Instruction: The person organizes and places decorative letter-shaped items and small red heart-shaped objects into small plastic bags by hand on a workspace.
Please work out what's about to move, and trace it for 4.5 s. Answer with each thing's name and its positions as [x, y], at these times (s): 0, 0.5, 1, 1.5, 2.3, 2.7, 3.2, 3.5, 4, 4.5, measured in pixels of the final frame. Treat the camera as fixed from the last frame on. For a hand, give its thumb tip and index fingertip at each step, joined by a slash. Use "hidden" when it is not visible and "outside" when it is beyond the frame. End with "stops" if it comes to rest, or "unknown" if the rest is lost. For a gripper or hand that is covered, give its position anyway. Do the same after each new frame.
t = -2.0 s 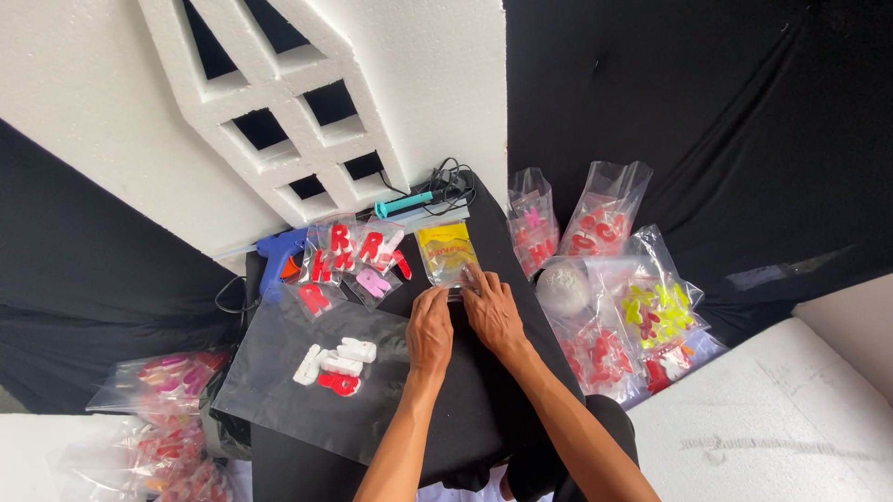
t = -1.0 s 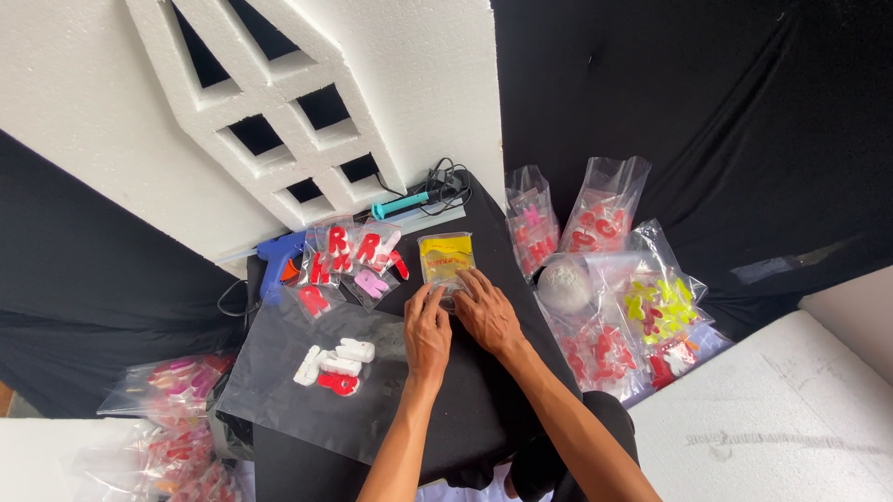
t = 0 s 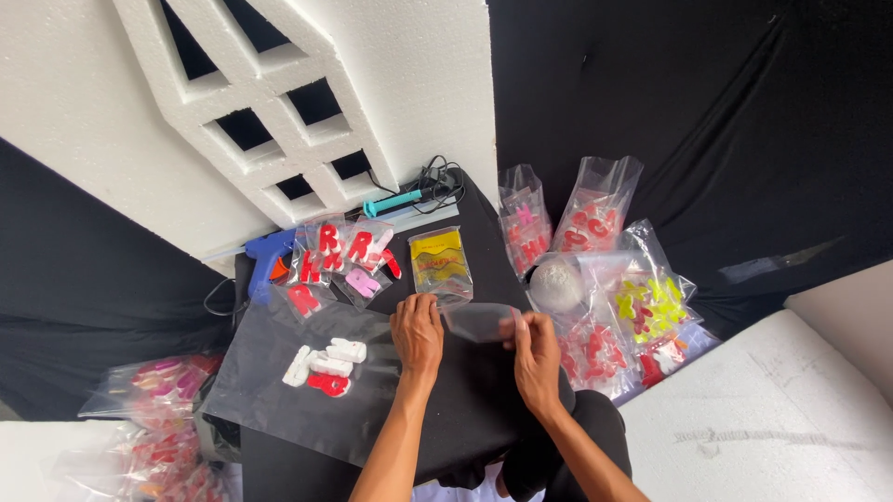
small clear zip bag: [481, 323] [502, 340] [426, 379] [424, 385] [406, 388] [405, 385] [381, 407] [383, 403] [401, 446] [345, 433]
left hand: [432, 303]/[436, 302] [418, 336]/[407, 319] [420, 410]/[422, 418] [428, 421]/[422, 426] [420, 410]/[418, 416] [421, 414]/[415, 422] [384, 394]/[403, 381] [380, 401]/[387, 388] [415, 467]/[407, 406] [370, 437]/[340, 393]
right hand: [522, 321]/[517, 323] [534, 357]/[525, 351] [426, 418]/[426, 413] [441, 403]/[443, 391] [430, 397]/[425, 384] [427, 397]/[425, 367] [411, 432]/[410, 424] [414, 430]/[397, 401] [414, 463]/[400, 450] [451, 383]/[456, 371]

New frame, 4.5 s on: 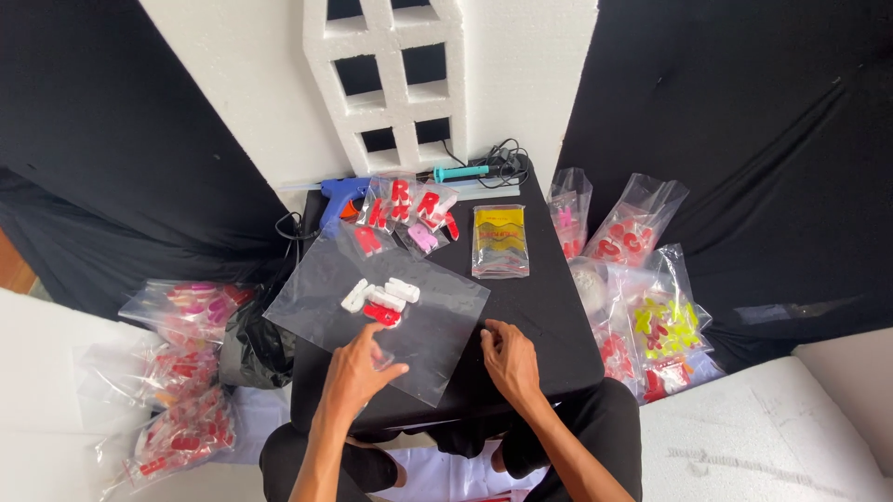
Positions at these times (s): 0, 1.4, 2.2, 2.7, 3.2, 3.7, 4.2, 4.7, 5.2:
small clear zip bag: [381, 363] [372, 366] [378, 367] [421, 363] [432, 372] [442, 370] [441, 372] [447, 359] [445, 354]
red and white letter R: [385, 298] [403, 296] [501, 322] [432, 346] [433, 359] [434, 373] [435, 385] [449, 363] [439, 367]
left hand: [403, 370]/[381, 326] [401, 377]/[378, 335] [401, 375]/[382, 329] [438, 367]/[420, 311] [438, 358]/[436, 310] [454, 382]/[436, 304] [449, 373]/[438, 369] [402, 352]/[401, 354] [434, 359]/[431, 357]
right hand: [487, 335]/[490, 328] [416, 319]/[410, 293] [520, 324]/[529, 316] [447, 343]/[457, 342] [432, 356]/[436, 357] [440, 368]/[444, 383] [449, 346]/[453, 356] [466, 324]/[462, 332] [469, 325]/[474, 308]

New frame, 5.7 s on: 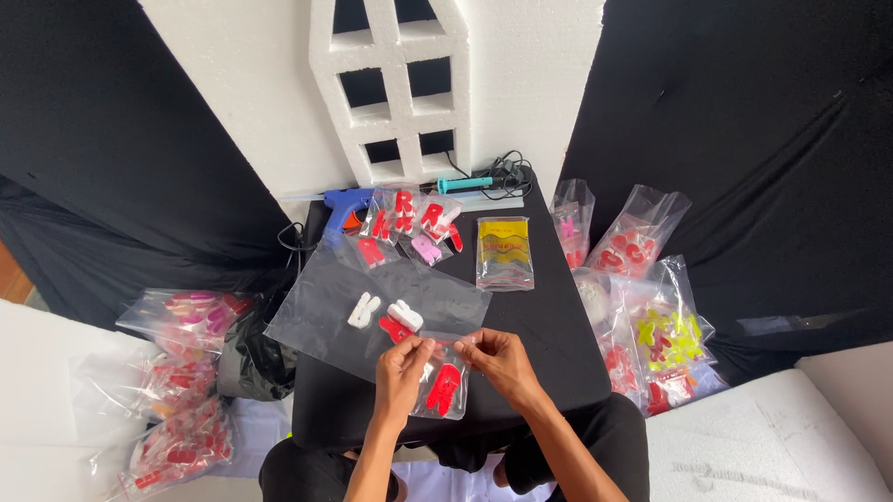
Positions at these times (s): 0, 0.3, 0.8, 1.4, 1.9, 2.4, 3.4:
small clear zip bag: [442, 379] [411, 324] [373, 213] stops
red and white letter R: [444, 389] [412, 336] [375, 219] stops
left hand: [431, 345]/[440, 353] [393, 302]/[402, 304] [357, 197]/[351, 195] [388, 265]/[374, 241] [404, 355]/[382, 318] [258, 416]/[241, 408] [340, 321]/[307, 300]
right hand: [459, 346]/[459, 352] [487, 337]/[489, 338] [495, 351]/[493, 344] [491, 353]/[488, 344] [452, 374]/[457, 336] [459, 368]/[463, 331] [462, 366]/[468, 331]

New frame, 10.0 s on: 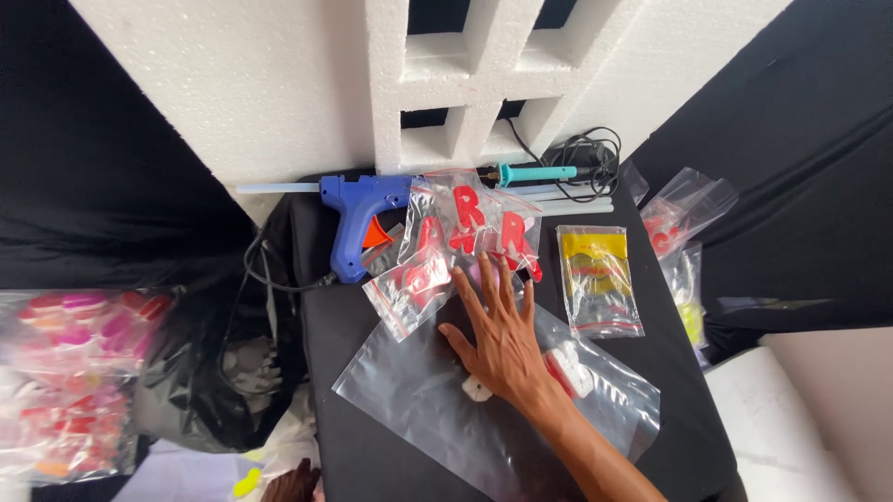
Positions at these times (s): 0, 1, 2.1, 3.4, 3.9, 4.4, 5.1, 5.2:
small zip bag of red letters: hidden hidden hidden [474, 415] [474, 425] [508, 425] [524, 413] [525, 409]
left hand: [317, 481]/[320, 470] outside/[109, 489] [366, 440]/[314, 419] [426, 414]/[415, 405] [479, 427]/[464, 386] [498, 464]/[482, 403] [556, 415]/[538, 410] [553, 399]/[536, 406]
right hand: [443, 328]/[456, 268] [480, 392]/[489, 334] [441, 426]/[439, 385] [503, 418]/[501, 399] [542, 487]/[544, 446] [547, 398]/[544, 406] [534, 405]/[533, 405] [525, 404]/[528, 402]

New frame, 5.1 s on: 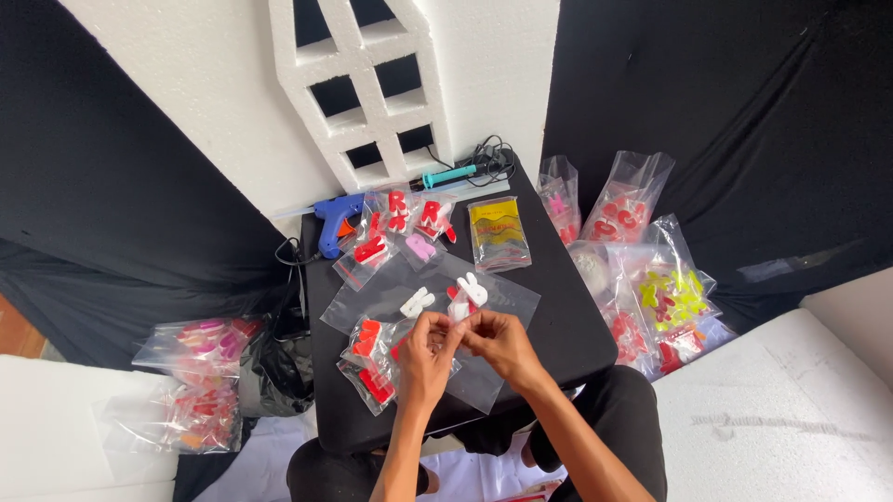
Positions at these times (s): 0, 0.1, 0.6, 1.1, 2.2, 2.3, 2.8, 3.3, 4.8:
small zip bag of red letters: [446, 335] [448, 333] [450, 320] [447, 320] [448, 330] [445, 334] [432, 345] [426, 359] [451, 354]
red and white letter E: hidden hidden hidden hidden [444, 322] [446, 326] [476, 311] [499, 223] [499, 233]
left hand: [460, 329]/[451, 329] [458, 319]/[453, 329] [449, 313]/[451, 326] [445, 312]/[441, 325] [451, 337]/[447, 303] [452, 336]/[443, 315] [435, 346]/[420, 324] [427, 369]/[406, 333] [467, 359]/[445, 333]
right hand: [460, 333]/[461, 335] [452, 333]/[458, 334] [458, 316]/[460, 320] [470, 314]/[461, 315] [451, 332]/[457, 331] [454, 334]/[457, 332] [499, 314]/[492, 313] [517, 226]/[522, 234] [506, 337]/[486, 308]

